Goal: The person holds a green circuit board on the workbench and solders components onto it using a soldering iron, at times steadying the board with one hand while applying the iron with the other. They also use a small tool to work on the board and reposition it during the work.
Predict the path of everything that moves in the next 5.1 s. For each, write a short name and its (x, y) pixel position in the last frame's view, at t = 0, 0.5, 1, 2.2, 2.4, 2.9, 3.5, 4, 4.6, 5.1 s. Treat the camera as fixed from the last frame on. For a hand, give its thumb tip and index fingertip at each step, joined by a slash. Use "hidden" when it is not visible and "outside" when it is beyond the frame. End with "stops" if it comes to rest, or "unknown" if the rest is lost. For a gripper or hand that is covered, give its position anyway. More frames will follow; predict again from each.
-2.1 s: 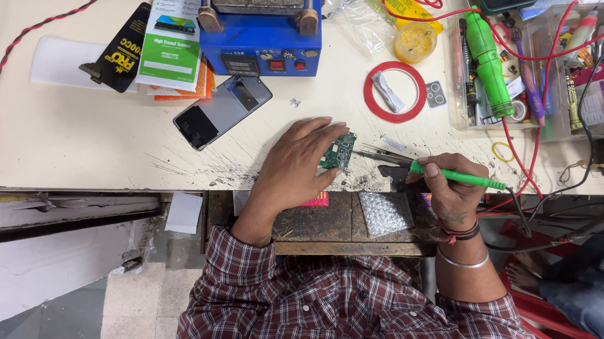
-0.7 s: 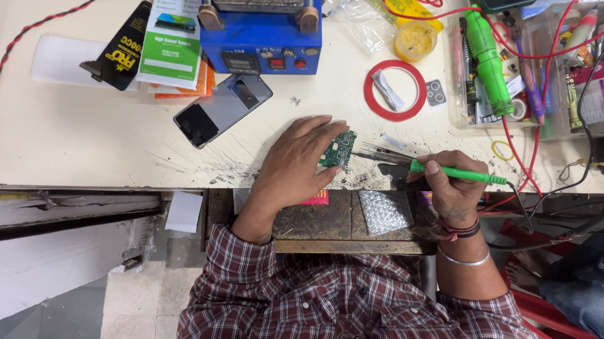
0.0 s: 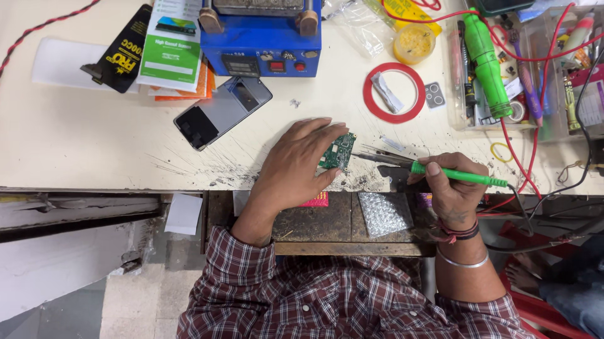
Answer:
right hand: (430, 163)/(425, 164) (431, 163)/(425, 165) (426, 161)/(421, 163) (420, 159)/(414, 159) (420, 159)/(414, 158) (426, 160)/(420, 160) stops

